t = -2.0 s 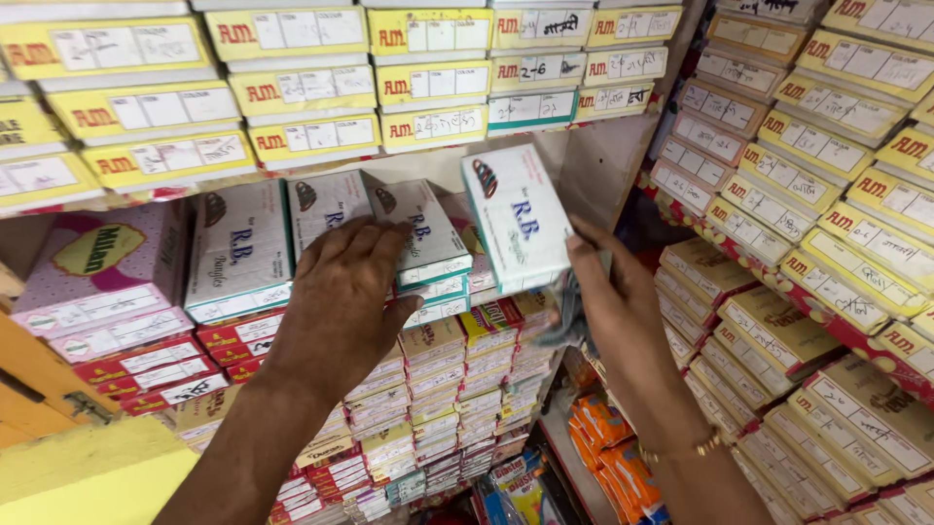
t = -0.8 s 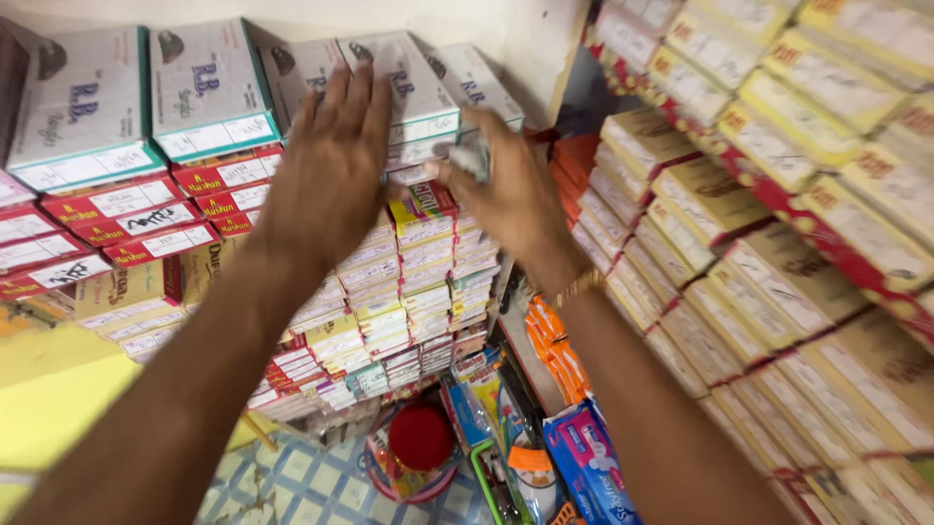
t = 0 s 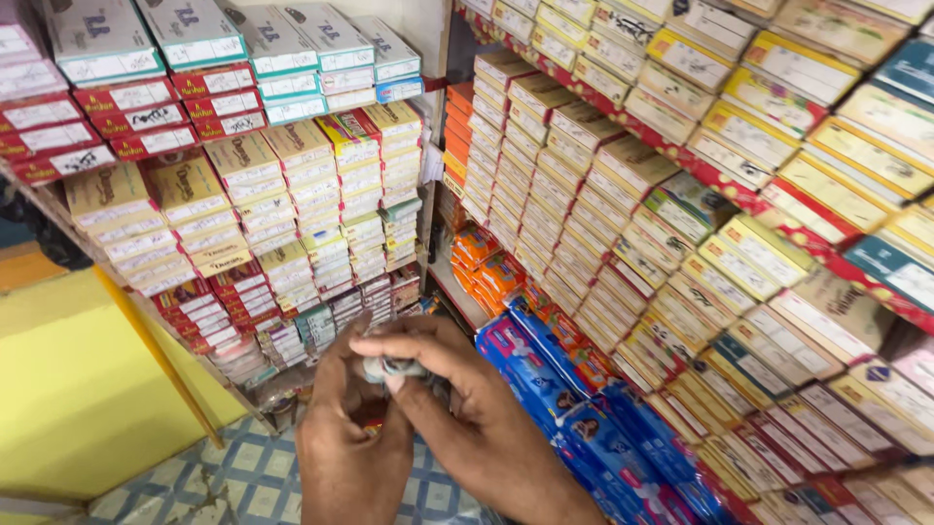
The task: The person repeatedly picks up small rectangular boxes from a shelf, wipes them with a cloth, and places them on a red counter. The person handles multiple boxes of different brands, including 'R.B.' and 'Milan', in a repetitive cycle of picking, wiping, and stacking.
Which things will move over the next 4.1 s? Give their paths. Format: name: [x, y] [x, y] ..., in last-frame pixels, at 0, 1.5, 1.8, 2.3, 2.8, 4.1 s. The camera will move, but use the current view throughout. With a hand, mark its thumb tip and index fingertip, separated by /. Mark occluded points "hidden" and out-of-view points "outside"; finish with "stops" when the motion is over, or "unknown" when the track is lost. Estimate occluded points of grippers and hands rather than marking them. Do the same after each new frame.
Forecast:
grey wiping cloth: [388, 367] outside outside outside outside outside
left hand: [405, 384]/[363, 317] outside outside outside outside outside
right hand: [396, 386]/[364, 349] outside outside outside outside outside

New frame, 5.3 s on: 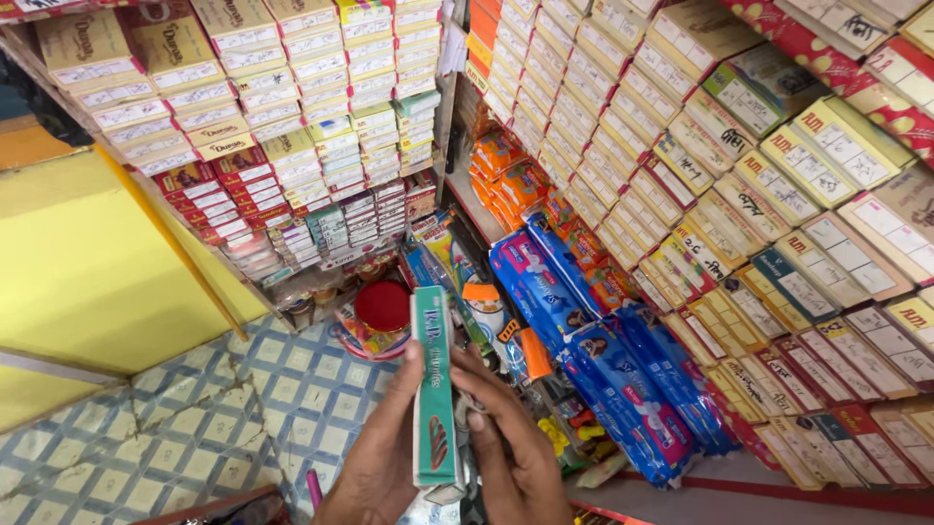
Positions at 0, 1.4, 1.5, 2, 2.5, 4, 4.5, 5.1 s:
grey wiping cloth: [464, 437] [504, 397] [533, 364] [493, 470] [475, 442] hidden hidden outside
white and teal R.B. bangles box: [435, 388] [436, 451] [428, 441] [424, 399] [448, 428] [285, 293] [301, 12] outside
left hand: [404, 354]/[453, 346] [443, 439]/[464, 401] [419, 410]/[469, 384] [379, 346]/[429, 353] [412, 352]/[473, 350] [211, 277]/[286, 265] [264, 21]/[247, 20] outside
right hand: [475, 415]/[458, 371] [512, 363]/[467, 328] [535, 333]/[496, 300] [506, 451]/[475, 398] [477, 420]/[437, 380] [384, 348]/[404, 304] [433, 62]/[442, 58] outside

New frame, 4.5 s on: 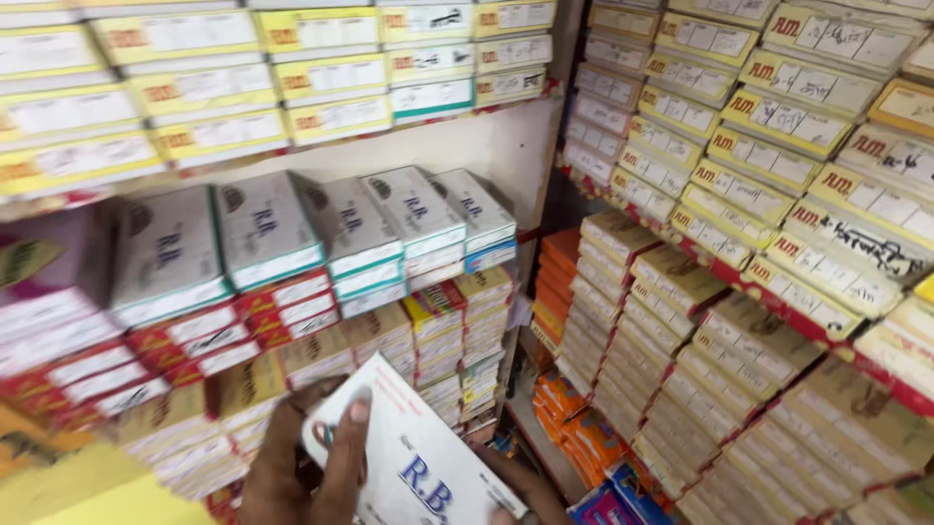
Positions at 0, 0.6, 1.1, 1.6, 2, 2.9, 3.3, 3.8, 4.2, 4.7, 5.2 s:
grey wiping cloth: hidden [529, 262] [534, 347] [542, 453] outside outside outside hidden hidden hidden hidden
white and teal R.B. bangles box: [409, 459] [503, 157] [459, 162] [469, 182] [494, 218] hidden hidden hidden hidden hidden hidden
left hand: [357, 410]/[337, 395] [461, 232]/[449, 155] [462, 226]/[445, 181] [469, 238]/[447, 180] outside/[499, 514] outside outside unknown
right hand: [529, 421]/[528, 387] [538, 204]/[537, 194] [489, 213]/[479, 213] [496, 225]/[495, 215] [579, 511]/[532, 506] outside outside unknown

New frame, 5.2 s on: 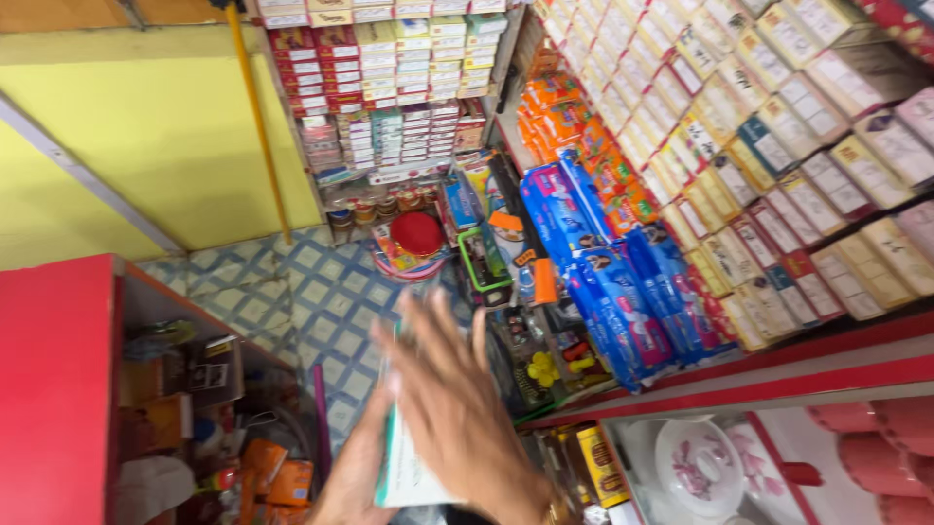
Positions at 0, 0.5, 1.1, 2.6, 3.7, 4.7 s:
grey wiping cloth: hidden hidden [424, 375] [380, 427] [453, 325] [511, 255]
white and teal R.B. bangles box: [409, 430] [397, 407] [381, 328] [453, 331] [449, 408] [479, 338]
left hand: [376, 374]/[421, 362] [337, 340]/[391, 330] [330, 322]/[385, 292] [396, 352]/[437, 335] [409, 363]/[444, 361] [472, 378]/[455, 311]
right hand: [395, 383]/[381, 323] [396, 375]/[364, 318] [406, 434]/[413, 370] [403, 406]/[380, 340] [466, 352]/[432, 303] [515, 287]/[490, 218]

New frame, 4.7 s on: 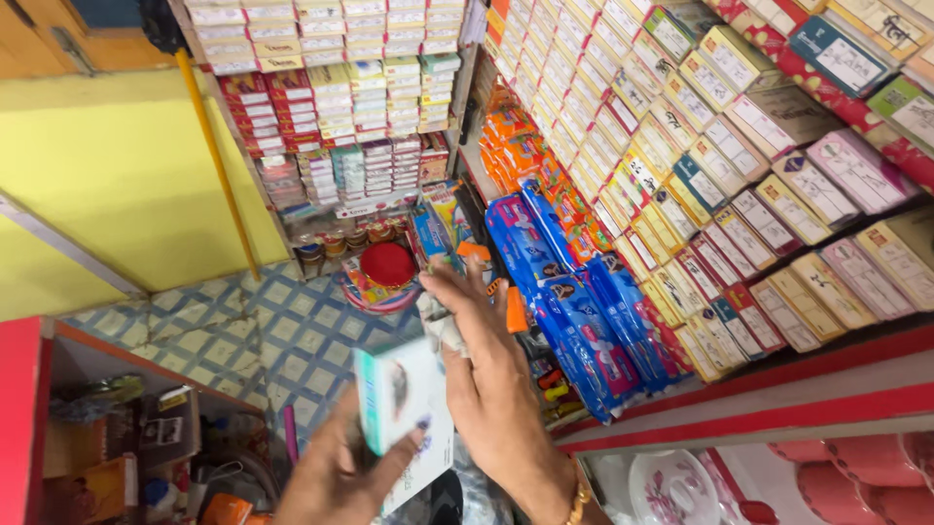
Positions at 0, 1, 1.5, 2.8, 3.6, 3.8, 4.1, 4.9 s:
grey wiping cloth: [442, 321] [420, 307] [328, 240] hidden outside outside outside outside
white and teal R.B. bangles box: [404, 416] [399, 372] [335, 201] [388, 29] outside outside outside outside
left hand: [419, 443]/[401, 370] [344, 313]/[400, 291] [288, 161]/[350, 195] outside outside outside outside outside
right hand: [449, 353]/[418, 284] [437, 351]/[414, 277] [336, 269]/[305, 213] [431, 52]/[422, 69] outside outside outside outside

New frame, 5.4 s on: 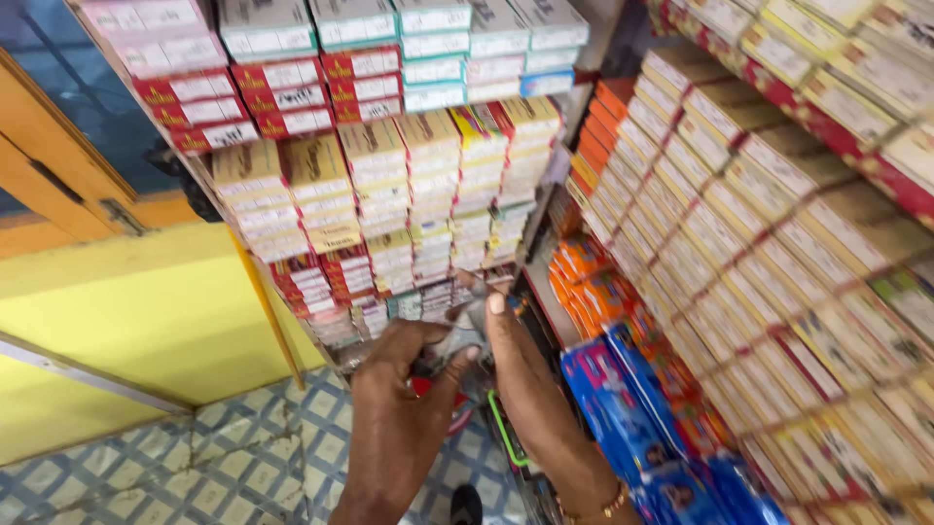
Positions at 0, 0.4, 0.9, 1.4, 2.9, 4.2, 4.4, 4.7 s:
grey wiping cloth: [463, 335] [493, 499] outside outside hidden hidden outside outside
left hand: [469, 353]/[450, 323] outside/[502, 515] outside outside outside outside outside outside
right hand: [502, 300]/[465, 276] [522, 512]/[509, 439] outside outside unknown

